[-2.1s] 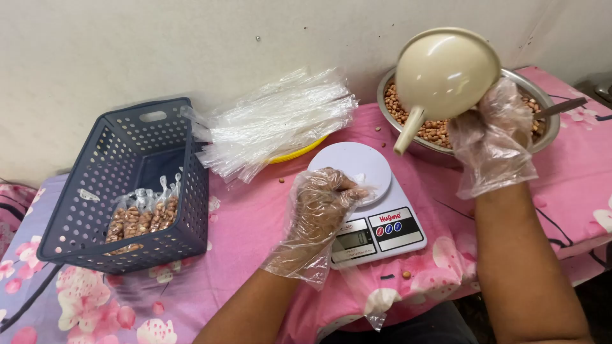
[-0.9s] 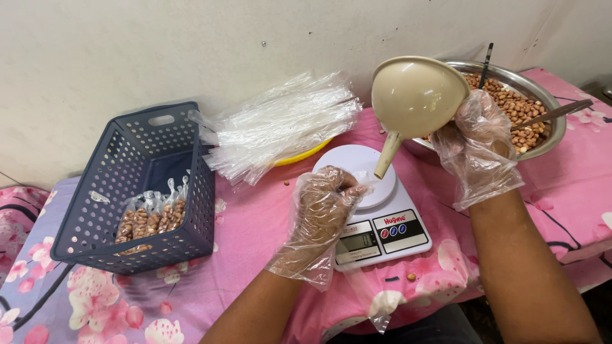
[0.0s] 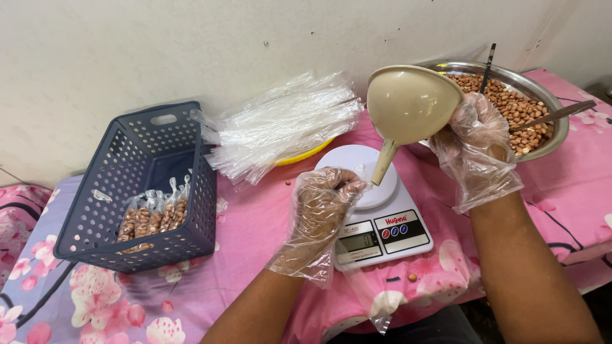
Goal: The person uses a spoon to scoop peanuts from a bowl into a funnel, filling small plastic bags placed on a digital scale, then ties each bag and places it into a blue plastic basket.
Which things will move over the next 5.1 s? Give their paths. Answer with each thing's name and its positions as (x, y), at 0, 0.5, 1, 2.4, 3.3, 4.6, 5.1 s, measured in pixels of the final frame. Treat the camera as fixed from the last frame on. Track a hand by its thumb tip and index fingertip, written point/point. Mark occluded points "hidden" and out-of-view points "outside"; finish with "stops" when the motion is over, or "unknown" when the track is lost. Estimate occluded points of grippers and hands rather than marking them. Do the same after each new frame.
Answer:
beige plastic funnel: (411, 108) (411, 107) (415, 102) (406, 109) (383, 142) (377, 154) (335, 127)
metal spoon: (549, 118) (549, 118) (549, 118) (549, 118) (549, 118) (549, 118) (527, 128)
left hand: (364, 183)/(358, 183) (369, 188)/(366, 179) (374, 200)/(367, 174) (362, 181)/(363, 181) (373, 195)/(379, 198) (373, 195)/(377, 197) (358, 176)/(352, 167)
right hand: (455, 111)/(451, 108) (453, 108)/(459, 112) (456, 103)/(463, 109) (443, 107)/(453, 116) (429, 129)/(410, 116) (415, 140)/(408, 141) (557, 85)/(564, 96)

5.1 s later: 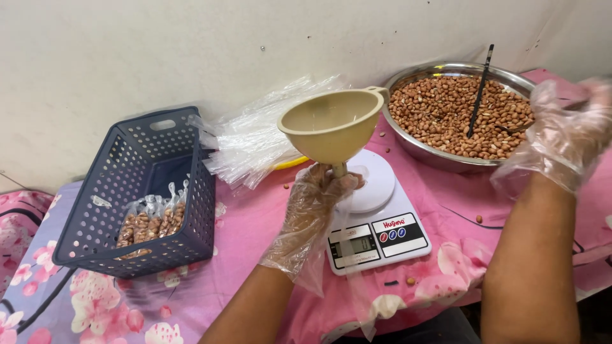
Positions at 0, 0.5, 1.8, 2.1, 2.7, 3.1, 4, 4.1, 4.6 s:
beige plastic funnel: (333, 129) (318, 132) (423, 106) (419, 95) (375, 55) (371, 55) (380, 55) (381, 61) (424, 149)
metal spoon: (526, 127) (552, 108) (488, 61) (483, 50) (472, 109) (443, 107) (454, 106) (496, 66) (540, 113)
narrow clear plastic bag: (348, 256) (349, 248) (387, 220) (395, 210) (412, 176) (406, 177) (409, 188) (403, 187) (413, 217)
left hand: (356, 177)/(350, 168) (348, 172)/(346, 162) (417, 143)/(412, 146) (420, 137)/(418, 129) (399, 95)/(407, 100) (398, 94)/(396, 81) (401, 91)/(403, 85) (398, 104)/(389, 74) (407, 131)/(411, 121)
right hand: (555, 84)/(563, 95) outside/(584, 105) (558, 48)/(552, 57) (560, 53)/(546, 58) (511, 80)/(512, 83) (488, 90)/(487, 83) (527, 70)/(517, 74) (575, 50)/(560, 62) outside

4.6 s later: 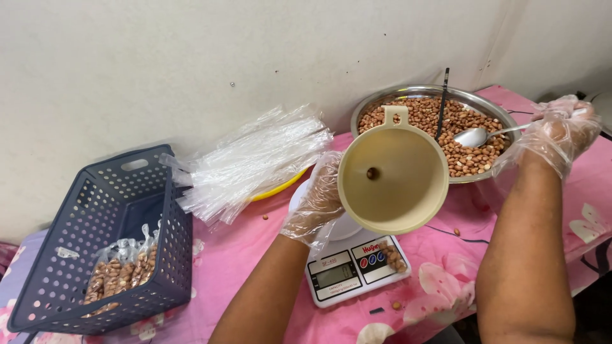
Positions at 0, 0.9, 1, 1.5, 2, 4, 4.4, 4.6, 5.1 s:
beige plastic funnel: (392, 179) (393, 118) (389, 112) (387, 69) (371, 86) (380, 85) (362, 62) (359, 62) (345, 67)
metal spoon: (501, 131) (502, 106) (509, 101) (514, 99) (430, 136) (553, 109) (444, 133) (441, 134) (412, 137)
narrow clear plastic bag: (388, 247) (397, 240) (392, 239) (405, 206) (393, 208) (379, 191) (382, 183) (380, 182) (375, 186)
left hand: (374, 162)/(377, 152) (399, 153)/(407, 165) (400, 153)/(398, 164) (398, 115)/(410, 111) (384, 121)/(392, 115) (364, 120)/(386, 108) (374, 113)/(377, 90) (372, 115)/(379, 93) (364, 113)/(363, 92)
right hand: (562, 109)/(571, 114) (571, 97)/(565, 86) (575, 94)/(571, 86) (580, 90)/(560, 86) (492, 91)/(488, 99) (553, 89)/(547, 87) (490, 94)/(492, 94) (493, 94)/(484, 108) (473, 100)/(462, 114)

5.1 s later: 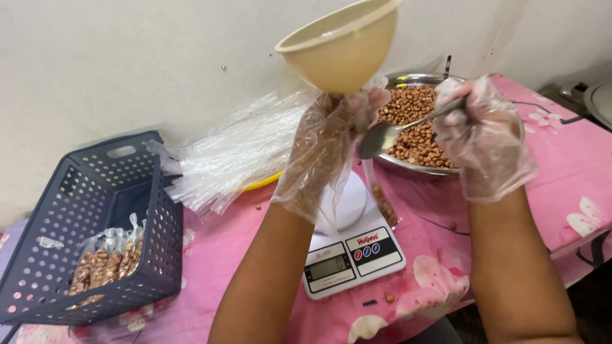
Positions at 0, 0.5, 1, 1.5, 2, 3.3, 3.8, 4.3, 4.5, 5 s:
beige plastic funnel: (341, 49) (333, 51) (346, 58) (366, 116) (356, 58) (371, 85) (407, 84) (421, 91) (446, 101) (446, 101)
metal spoon: (410, 125) (421, 116) (436, 122) (440, 107) (519, 66) (484, 121) (496, 115) stops
narrow clear plastic bag: (371, 176) (370, 173) (364, 179) (359, 184) (363, 178) (354, 190) (350, 192) (365, 145) (368, 145) (415, 97)
left hand: (360, 98)/(360, 76) (357, 94)/(356, 77) (364, 100)/(352, 80) (334, 139)/(336, 138) (377, 107)/(371, 85) (358, 120)/(368, 107) (362, 145)/(365, 150) (360, 94)/(347, 120) (366, 97)/(362, 93) (352, 77)/(327, 111)
right hand: (476, 86)/(463, 101) (491, 77)/(476, 93) (485, 86)/(484, 98) (493, 83)/(489, 91) (534, 72)/(523, 70) (561, 66)/(573, 71) (447, 98)/(440, 89) (426, 94)/(430, 79) (385, 128)/(380, 121) (391, 141)/(383, 148)

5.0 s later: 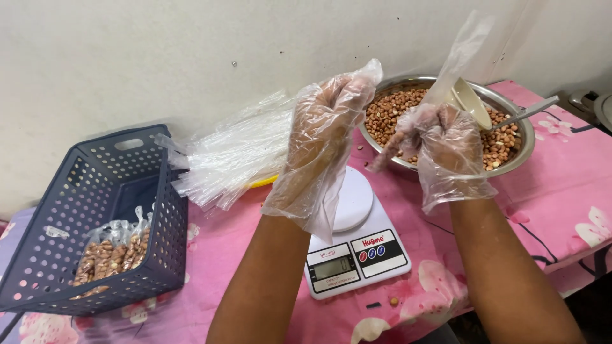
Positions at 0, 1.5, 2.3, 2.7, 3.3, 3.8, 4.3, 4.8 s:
narrow clear plastic bag: (430, 100) (360, 228) (341, 208) (345, 239) (341, 215) (341, 188) (316, 171) (329, 203)
left hand: (369, 77)/(341, 110) (278, 174)/(276, 184) (302, 185)/(299, 187) (350, 238)/(350, 244) (337, 214)/(329, 196) (333, 205)/(332, 196) (318, 182)/(319, 170) (322, 183)/(322, 172)
right hand: (404, 144)/(394, 150) (375, 158)/(369, 160) (356, 213)/(350, 213) (372, 198)/(370, 200) (344, 198)/(344, 205) (345, 177)/(346, 180) (342, 201)/(333, 195) (342, 192)/(335, 198)

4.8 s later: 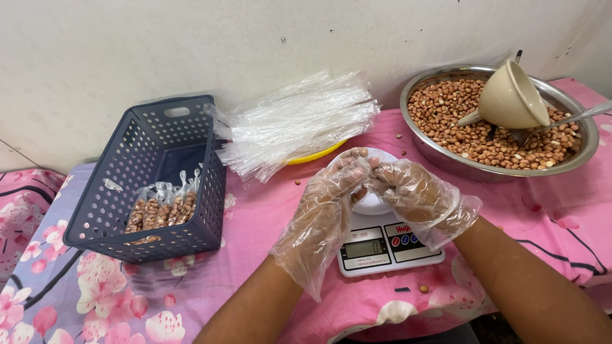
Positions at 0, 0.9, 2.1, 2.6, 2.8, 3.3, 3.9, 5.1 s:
narrow clear plastic bag: (363, 185) (382, 189) (381, 196) (375, 181) (373, 182) (377, 203) (373, 210) (370, 210)
left hand: (359, 165)/(358, 155) (393, 200)/(385, 183) (383, 203)/(388, 189) (367, 176)/(368, 174) (369, 179)/(367, 174) (368, 180)/(356, 171) (365, 181)/(356, 168) (377, 180)/(357, 172)
right hand: (376, 176)/(368, 182) (389, 219)/(387, 219) (368, 173)/(366, 161) (370, 178)/(367, 167) (368, 183)/(365, 173) (364, 181)/(364, 174) (366, 180)/(362, 178) (366, 191)/(363, 193)

